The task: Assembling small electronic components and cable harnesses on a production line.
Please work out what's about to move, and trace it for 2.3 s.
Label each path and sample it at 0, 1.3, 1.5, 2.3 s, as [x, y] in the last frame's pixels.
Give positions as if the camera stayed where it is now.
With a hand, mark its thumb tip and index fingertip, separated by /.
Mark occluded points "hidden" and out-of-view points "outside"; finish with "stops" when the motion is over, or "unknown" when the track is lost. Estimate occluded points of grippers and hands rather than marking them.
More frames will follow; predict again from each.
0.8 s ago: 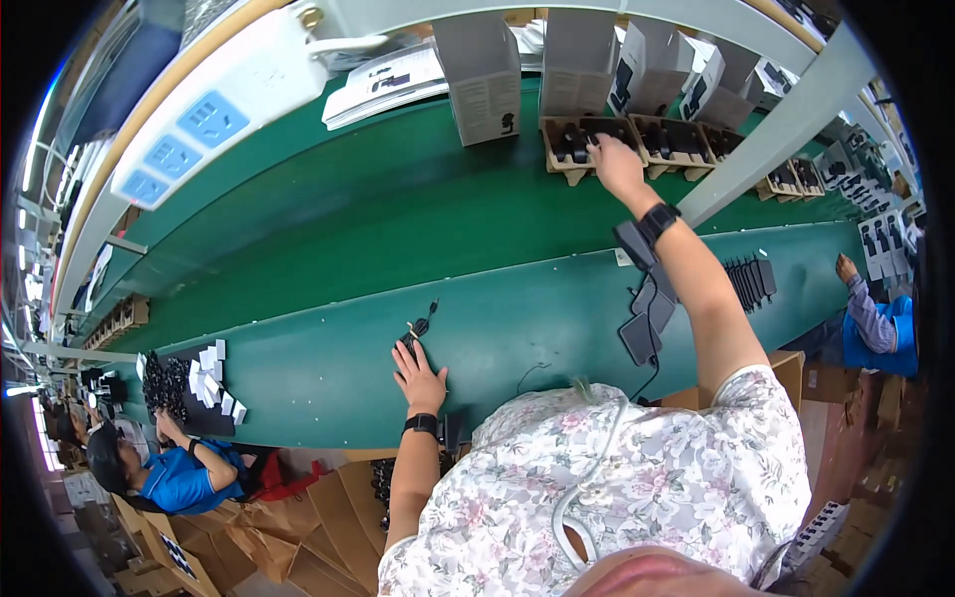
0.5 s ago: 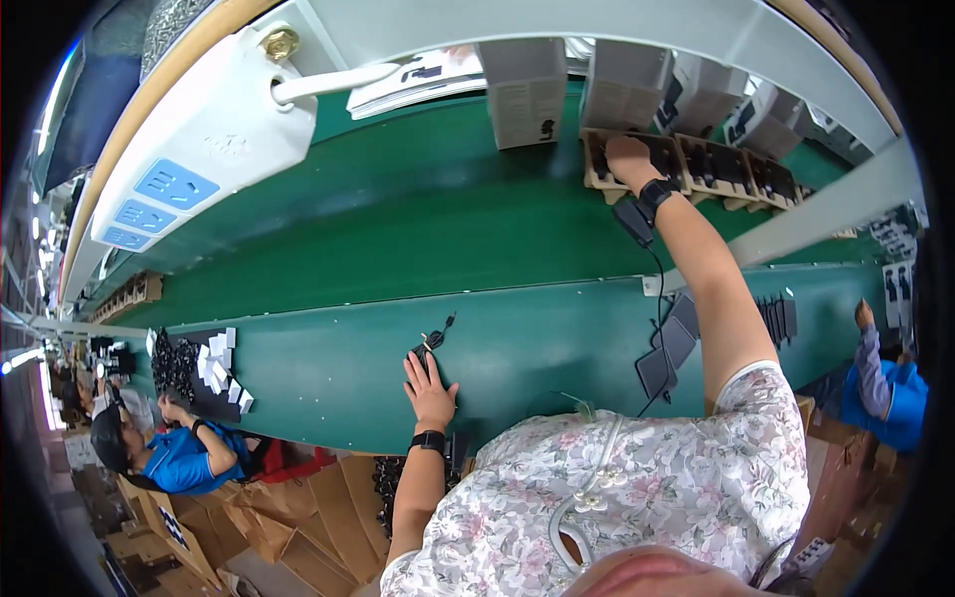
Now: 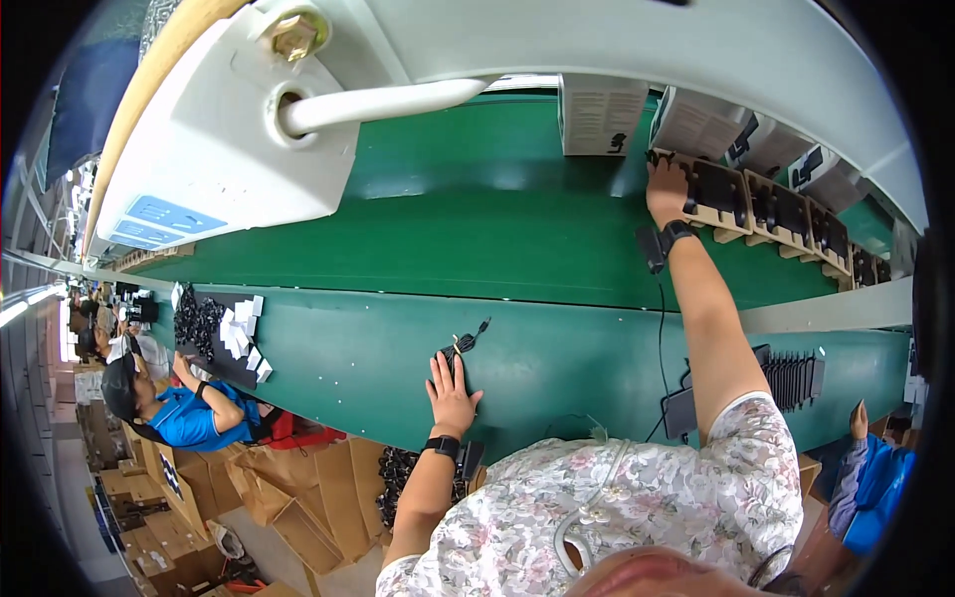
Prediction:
left hand: [479, 395]/[454, 358] [472, 384]/[451, 348] [466, 399]/[455, 375] [473, 518]/[472, 508]
right hand: [650, 167]/[664, 166] [646, 232]/[651, 206] [592, 365]/[587, 347] [599, 520]/[603, 505]

